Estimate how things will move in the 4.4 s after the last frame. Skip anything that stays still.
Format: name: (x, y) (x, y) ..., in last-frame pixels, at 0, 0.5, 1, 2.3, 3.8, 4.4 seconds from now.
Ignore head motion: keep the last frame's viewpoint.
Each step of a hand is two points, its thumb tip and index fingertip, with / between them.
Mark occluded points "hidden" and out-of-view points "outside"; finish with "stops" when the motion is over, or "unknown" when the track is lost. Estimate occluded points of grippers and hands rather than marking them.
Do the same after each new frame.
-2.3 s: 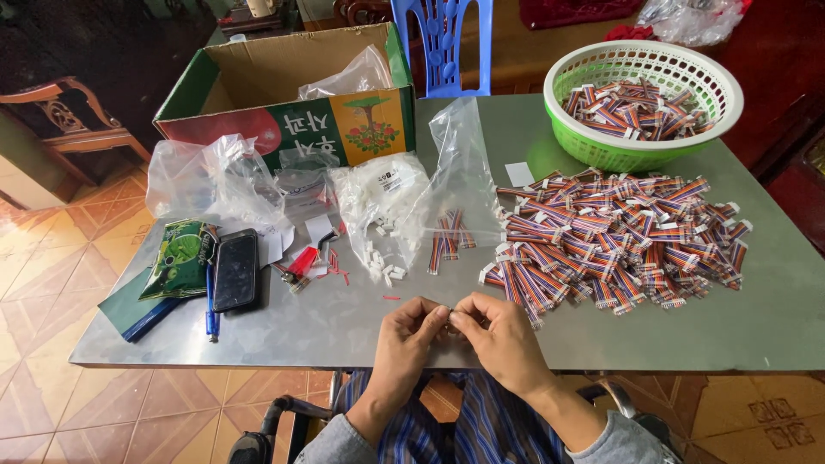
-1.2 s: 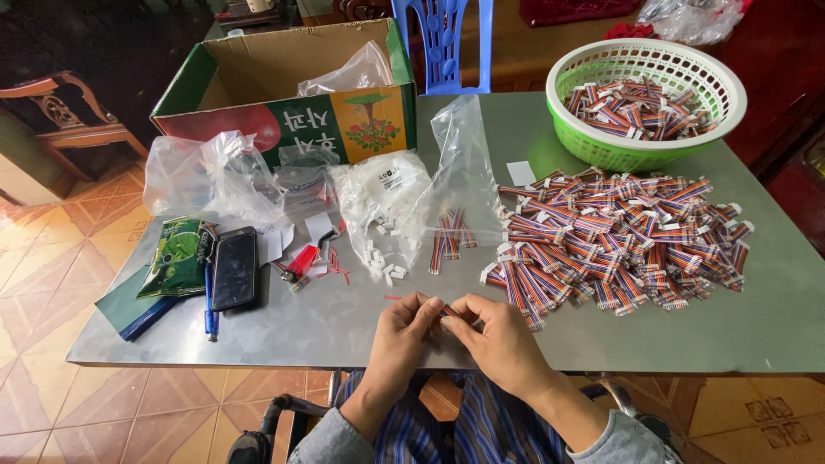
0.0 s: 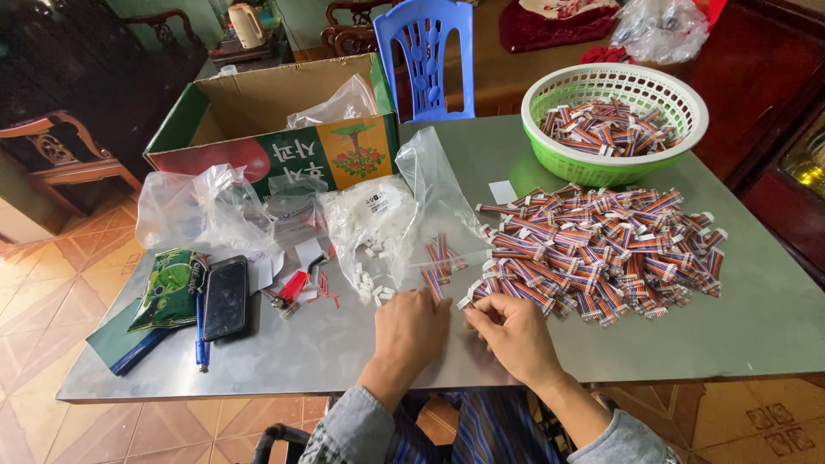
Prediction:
multicolored ribbon cable: (432, 284) (432, 284) hidden hidden (427, 301) (427, 330)
left hand: (446, 299)/(427, 319) (428, 300)/(436, 284) (420, 264)/(418, 277) (430, 269)/(425, 273) (413, 320)/(417, 321) (441, 357)/(443, 360)
right hand: (470, 312)/(471, 330) (470, 309)/(474, 323) (475, 308)/(476, 322) (475, 303)/(478, 316) (470, 313)/(469, 322) (432, 349)/(432, 351)

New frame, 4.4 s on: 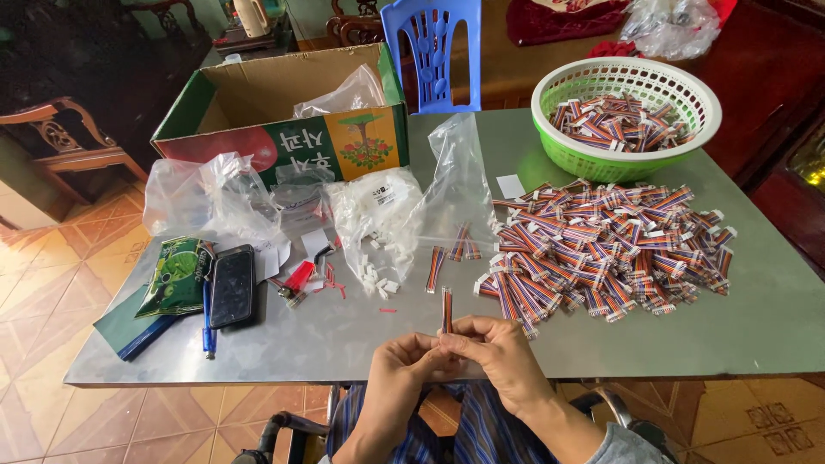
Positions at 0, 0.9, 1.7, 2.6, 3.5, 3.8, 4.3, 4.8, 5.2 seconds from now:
multicolored ribbon cable: (447, 316) (455, 345) (449, 358) (451, 356) (455, 338) (451, 353) (455, 367) (444, 340) (464, 321)
left hand: (449, 347)/(450, 351) (441, 342)/(439, 339) (445, 331)/(438, 339) (441, 328)/(444, 332) (451, 364)/(447, 378) (443, 343)/(441, 340) (450, 340)/(448, 344) (434, 321)/(427, 338) (398, 293)/(374, 300)
right hand: (440, 340)/(439, 341) (446, 337)/(453, 349) (437, 341)/(451, 359) (438, 342)/(454, 359) (450, 330)/(454, 341) (442, 339)/(450, 353) (441, 349)/(451, 367) (439, 333)/(434, 341) (458, 322)/(458, 333)

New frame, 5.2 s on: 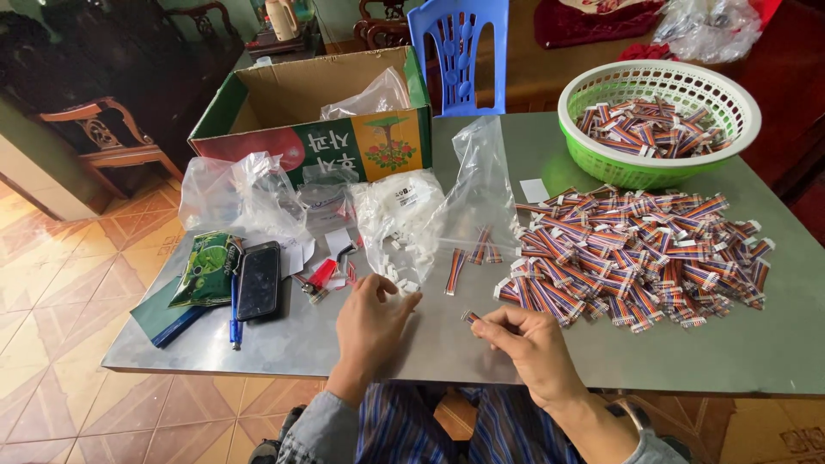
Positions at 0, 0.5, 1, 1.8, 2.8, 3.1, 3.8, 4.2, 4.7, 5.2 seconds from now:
multicolored ribbon cable: (483, 325) (487, 328) (480, 331) (482, 336) (481, 339) (481, 339) (479, 341) (474, 338) (468, 340) (465, 338)
small white plastic connector: hidden (397, 289) (457, 326) (460, 333) (465, 336) (463, 334) (462, 338) (456, 334) hidden hidden
left hand: (418, 294)/(394, 300) (395, 291)/(392, 294) (452, 322)/(457, 318) (456, 329)/(463, 324) (459, 338)/(464, 329) (458, 336)/(465, 328) (457, 339)/(463, 330) (448, 324)/(461, 322) (456, 330)/(458, 346) (452, 323)/(447, 347)
right hand: (477, 325)/(477, 336) (476, 327)/(482, 345) (473, 334)/(471, 344) (473, 336)/(480, 354) (470, 338)/(476, 354) (471, 344)/(475, 357) (468, 343)/(474, 358) (464, 340)/(469, 354) (463, 336)/(463, 348) (458, 343)/(468, 358)

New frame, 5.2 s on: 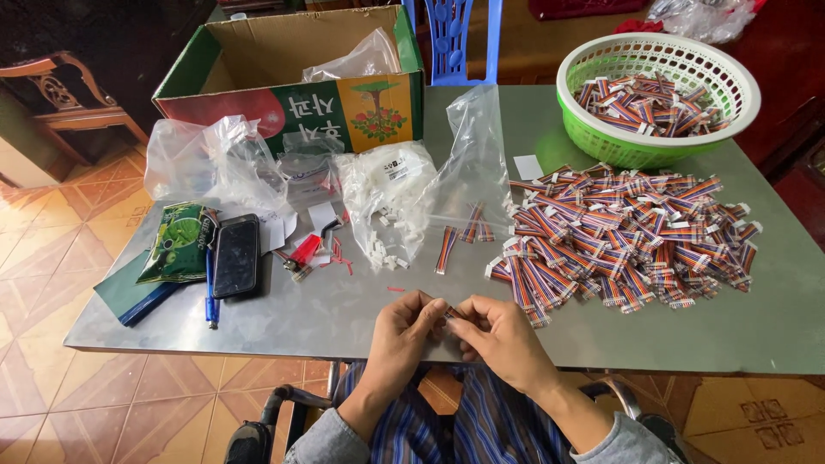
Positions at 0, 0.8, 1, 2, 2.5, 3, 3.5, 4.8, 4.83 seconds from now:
multicolored ribbon cable: (455, 316) (456, 316) (525, 253) hidden hidden hidden hidden hidden hidden
multicolored ribbon cable: (446, 250) (446, 250) (446, 250) (471, 276) (464, 296) (463, 312) (453, 345) (490, 307) (490, 305)
left hand: (442, 301)/(437, 324) (446, 307)/(443, 327) (459, 290)/(440, 283) (459, 308)/(436, 295) (459, 326)/(462, 332) (455, 336)/(454, 350) (456, 315)/(450, 320) (430, 282)/(422, 274) (418, 278)/(415, 268)
right hand: (448, 320)/(458, 336) (451, 316)/(455, 334) (515, 259)/(516, 257) (466, 300)/(467, 304) (454, 312)/(453, 316) (455, 307)/(457, 318) (443, 324)/(466, 342) (476, 300)/(478, 310) (476, 299)/(479, 310)

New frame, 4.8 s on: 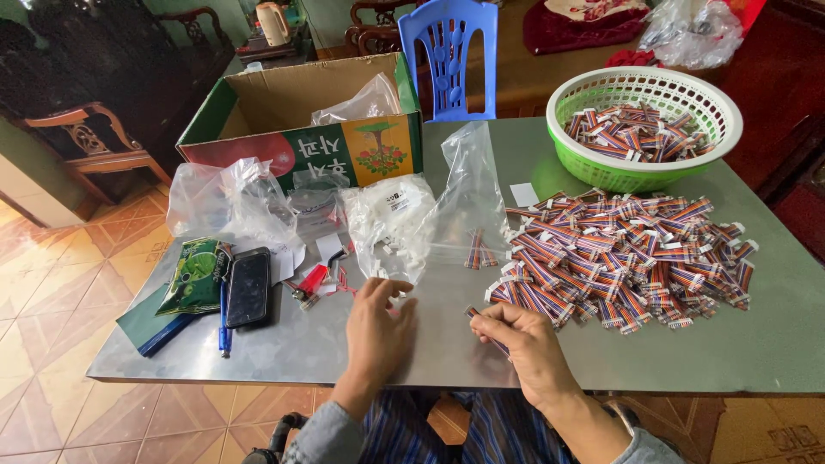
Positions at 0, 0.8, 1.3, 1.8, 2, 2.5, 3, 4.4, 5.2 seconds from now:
multicolored ribbon cable: (487, 329) (484, 325) (474, 333) (476, 335) (478, 337) (474, 343) stops
small white plastic connector: hidden hidden (449, 323) (452, 329) (453, 333) (455, 336) (455, 341) stops
left hand: (417, 304)/(415, 294) (430, 309)/(429, 307) (444, 320)/(450, 314) (447, 325)/(454, 321) (448, 327)/(457, 323) (446, 340)/(457, 328) stops
right hand: (473, 323)/(476, 334) (474, 325)/(481, 340) (465, 334)/(460, 342) (464, 337)/(463, 348) (464, 336)/(471, 353) (467, 345)/(470, 361) (460, 345)/(465, 355) (457, 348)/(461, 357) (457, 346)/(458, 358)

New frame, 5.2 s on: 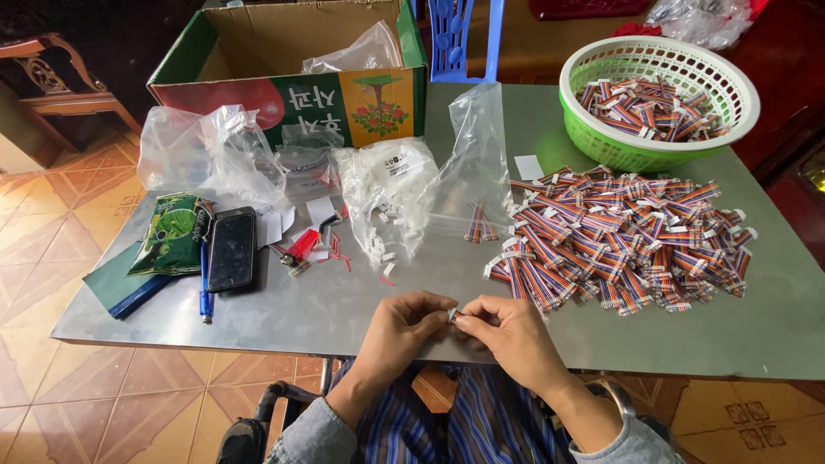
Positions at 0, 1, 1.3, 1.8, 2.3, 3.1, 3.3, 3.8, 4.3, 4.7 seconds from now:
multicolored ribbon cable: (469, 320) (460, 321) (461, 314) (456, 312) (497, 287) (510, 282) (508, 286) (515, 273) stops
multicolored ribbon cable: (476, 224) (476, 224) (476, 224) (476, 224) (476, 224) (465, 213) (464, 213) (464, 239) (462, 284) (462, 310)
small white plastic connector: (452, 316) hidden hidden hidden (480, 277) (493, 272) (492, 276) (500, 263) stops
left hand: (446, 314)/(455, 308) (445, 297)/(440, 318) (442, 300)/(443, 317) (438, 297)/(436, 317) (461, 268)/(455, 290) (461, 230)/(449, 223) (472, 224)/(449, 221) (453, 242)/(446, 236) (454, 308)/(437, 290) (454, 328)/(436, 303)
right hand: (457, 320)/(457, 332) (451, 306)/(458, 324) (445, 315)/(451, 333) (443, 309)/(459, 334) (484, 286)/(487, 305) (497, 281)/(501, 303) (494, 284)/(501, 307) (504, 273)/(502, 281) (451, 304)/(445, 304) (451, 315)/(449, 327)

